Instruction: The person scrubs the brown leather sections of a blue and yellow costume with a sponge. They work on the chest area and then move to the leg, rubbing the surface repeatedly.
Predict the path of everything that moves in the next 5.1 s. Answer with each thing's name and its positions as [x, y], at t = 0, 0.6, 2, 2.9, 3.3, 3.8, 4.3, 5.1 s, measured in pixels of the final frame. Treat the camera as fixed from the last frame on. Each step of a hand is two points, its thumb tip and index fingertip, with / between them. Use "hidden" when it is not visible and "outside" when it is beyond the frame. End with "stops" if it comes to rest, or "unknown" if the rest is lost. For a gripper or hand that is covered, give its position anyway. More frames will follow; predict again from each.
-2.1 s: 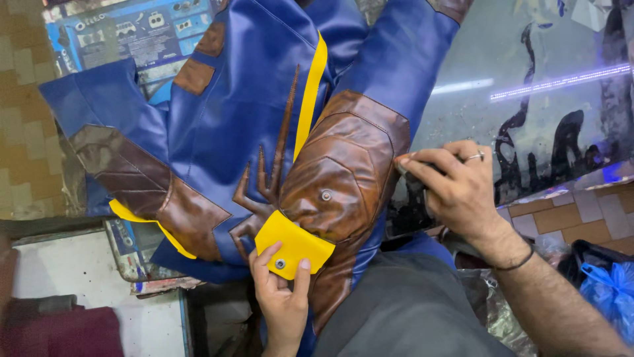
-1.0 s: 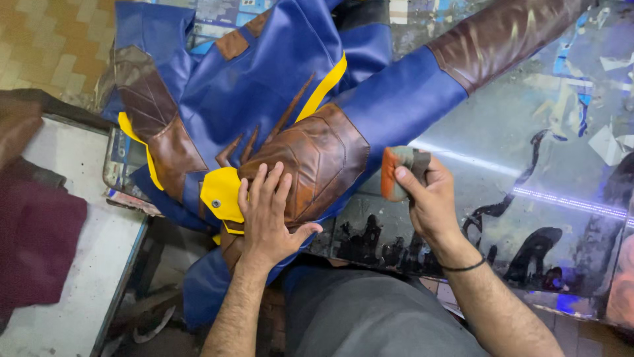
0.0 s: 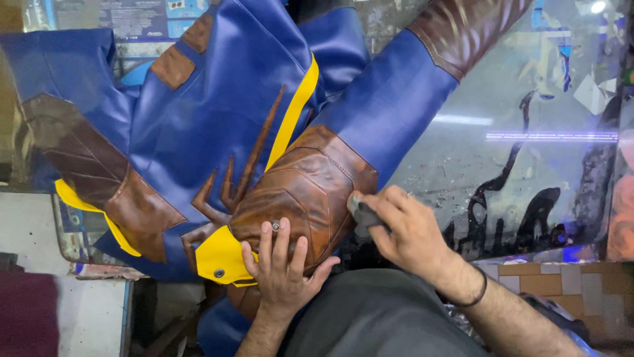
orange and grey sponge: [363, 209] [367, 180] [361, 221] [416, 118] [371, 197] [362, 171] [320, 188] [338, 205]
blue, brown and yellow leather costume: [256, 157] [243, 152] [230, 155] [232, 154] [236, 150] [226, 146] [218, 141] [218, 147]
left hand: [336, 258]/[302, 236] [326, 255]/[294, 237] [317, 256]/[285, 238] [327, 233]/[289, 189] [324, 234]/[291, 189] [317, 245]/[271, 204] [313, 244]/[261, 209] [303, 262]/[246, 224]
right hand: [372, 215]/[357, 190] [372, 188]/[369, 169] [359, 226]/[355, 209] [435, 109]/[414, 99] [376, 215]/[364, 208] [346, 196]/[335, 189] [327, 218]/[306, 205] [329, 231]/[315, 218]

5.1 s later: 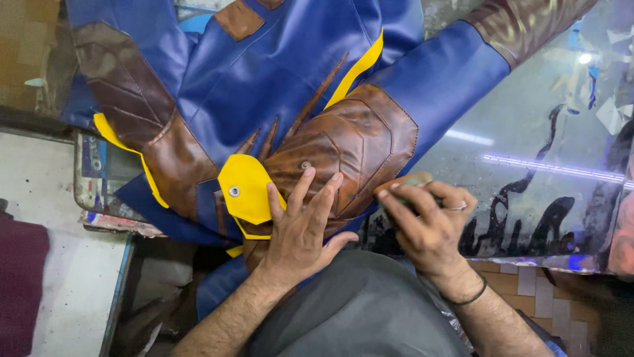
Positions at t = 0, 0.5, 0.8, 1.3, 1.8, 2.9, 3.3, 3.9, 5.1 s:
orange and grey sponge: [402, 184] [402, 190] [390, 189] [383, 192] [421, 162] [434, 128] [414, 163] [428, 156] [389, 242]
blue, brown and yellow leather costume: [300, 117] [303, 117] [304, 117] [307, 119] [308, 115] [311, 105] [308, 104] [305, 109] [314, 112]
left hand: [354, 238]/[330, 188] [358, 239]/[333, 192] [357, 239]/[326, 176] [358, 236]/[334, 174] [360, 242]/[332, 177] [358, 242]/[338, 187] [358, 240]/[341, 190] [360, 241]/[365, 225] [279, 257]/[250, 228]
right hand: [388, 208]/[380, 194] [392, 216]/[377, 202] [388, 217]/[367, 203] [374, 215]/[361, 203] [419, 182]/[403, 170] [435, 141]/[414, 127] [428, 180]/[404, 157] [440, 169]/[438, 141] [402, 247]/[396, 225]

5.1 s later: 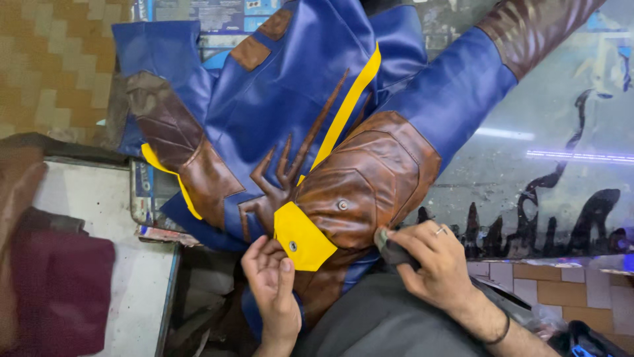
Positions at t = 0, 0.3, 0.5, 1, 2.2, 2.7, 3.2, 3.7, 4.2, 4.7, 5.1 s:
orange and grey sponge: [391, 247] [388, 256] [410, 241] [423, 171] [404, 212] [374, 203] [367, 225] [347, 217] [358, 219] [388, 190] [394, 181]
blue, brown and yellow leather costume: [313, 131] [314, 132] [315, 134] [318, 121] [300, 129] [301, 123] [304, 119] [299, 120] [293, 124] [273, 134] [298, 124]
left hand: [287, 264]/[263, 239] [315, 258]/[307, 237] [313, 247]/[318, 235] [270, 190]/[287, 188] [327, 237]/[319, 219] [322, 233]/[321, 212] [326, 228]/[316, 212] [330, 226]/[317, 212] [330, 231]/[309, 226] [297, 229]/[246, 219] [302, 205]/[299, 202]
right hand: [406, 252]/[396, 231] [403, 263]/[393, 243] [410, 250]/[408, 234] [434, 166]/[424, 152] [409, 207]/[403, 196] [379, 198]/[375, 185] [388, 234]/[365, 211] [362, 226]/[324, 206] [377, 228]/[338, 206] [391, 195]/[373, 172] [396, 191]/[390, 166]

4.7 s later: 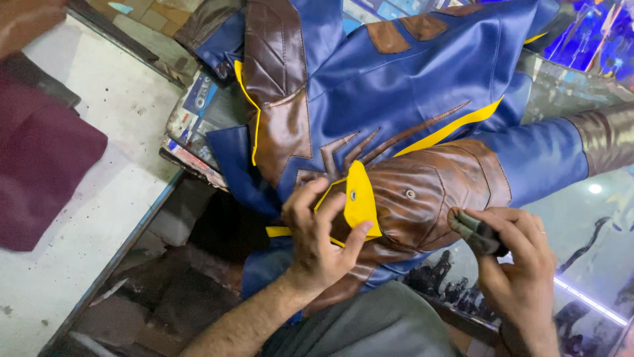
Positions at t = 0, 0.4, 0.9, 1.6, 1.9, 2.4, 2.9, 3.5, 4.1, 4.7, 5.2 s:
orange and grey sponge: [475, 232] [473, 225] [513, 224] [433, 255] [406, 253] [418, 262] [431, 258] [459, 220] [404, 211] [407, 206] [427, 217]
blue, brown and yellow leather costume: [408, 132] [410, 132] [412, 136] [401, 138] [398, 141] [396, 141] [397, 140] [399, 139] [398, 137] [398, 134] [393, 141]
left hand: [370, 228]/[340, 197] [376, 207]/[362, 201] [352, 244]/[363, 238] [349, 245]/[361, 231] [350, 244]/[364, 230] [348, 244]/[365, 228] [347, 244]/[363, 228] [357, 211]/[359, 204] [352, 220]/[355, 218] [353, 229]/[355, 233] [365, 253]/[370, 250]
right hand: [471, 238]/[472, 211] [471, 235]/[476, 211] [523, 228]/[515, 215] [452, 260]/[423, 232] [424, 271]/[393, 236] [434, 279]/[395, 250] [455, 275]/[411, 242] [459, 236]/[447, 207] [413, 233]/[383, 213] [417, 217]/[386, 200] [430, 239]/[398, 218]

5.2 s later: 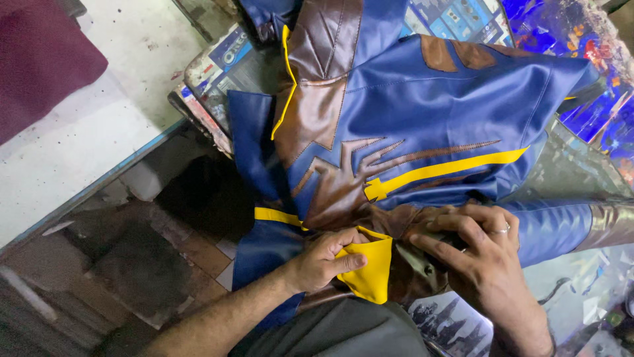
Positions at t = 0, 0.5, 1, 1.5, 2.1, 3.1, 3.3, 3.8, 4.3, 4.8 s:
orange and grey sponge: [441, 240] [437, 238] [459, 240] [425, 241] [492, 266] [475, 284] [468, 283] [455, 300] [517, 317] [517, 344]
blue, brown and yellow leather costume: [421, 156] [420, 157] [422, 161] [421, 162] [425, 162] [434, 169] [430, 170] [427, 170] [430, 174] [402, 170]
left hand: [364, 260]/[366, 258] [367, 261]/[372, 259] [379, 296]/[370, 286] [380, 302]/[370, 294] [378, 304]/[368, 294] [373, 326]/[365, 318] [376, 338]/[370, 327] [373, 347]/[372, 339] [371, 339]/[367, 328] [327, 233]/[328, 230]
right hand: [436, 262]/[412, 234] [435, 267]/[408, 242] [446, 264]/[431, 237] [425, 263]/[403, 240] [487, 277]/[460, 254] [462, 305]/[463, 281] [460, 302]/[450, 268] [458, 316]/[442, 289] [509, 322]/[514, 307] [512, 346]/[536, 339]

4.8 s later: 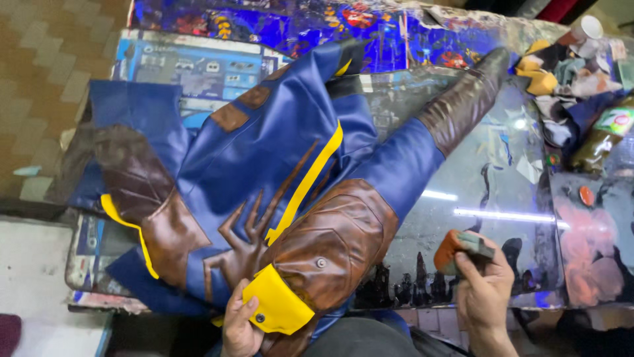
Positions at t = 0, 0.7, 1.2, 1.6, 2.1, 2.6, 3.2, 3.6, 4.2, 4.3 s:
orange and grey sponge: [462, 251] [408, 240] [400, 229] [392, 247] [352, 305] [356, 279] [369, 245] [358, 242] [376, 244] [387, 246]
blue, brown and yellow leather costume: [277, 198] [275, 199] [276, 198] [274, 197] [267, 198] [267, 198] [275, 198] [278, 199] [286, 194] [289, 192]
left hand: [255, 295]/[258, 290] [260, 299]/[263, 277] [273, 305]/[273, 287] [249, 297]/[253, 282] [218, 290]/[227, 268] [222, 295]/[228, 271] [242, 302]/[249, 287] [270, 322]/[272, 307] [317, 349]/[315, 335] [323, 351]/[320, 337]
right hand: [460, 256]/[470, 235] [399, 240]/[406, 225] [399, 235]/[398, 217] [390, 255]/[391, 236] [357, 310]/[354, 283] [358, 290]/[357, 265] [367, 256]/[370, 234] [371, 248]/[368, 224] [389, 250]/[377, 223] [392, 246]/[379, 222]

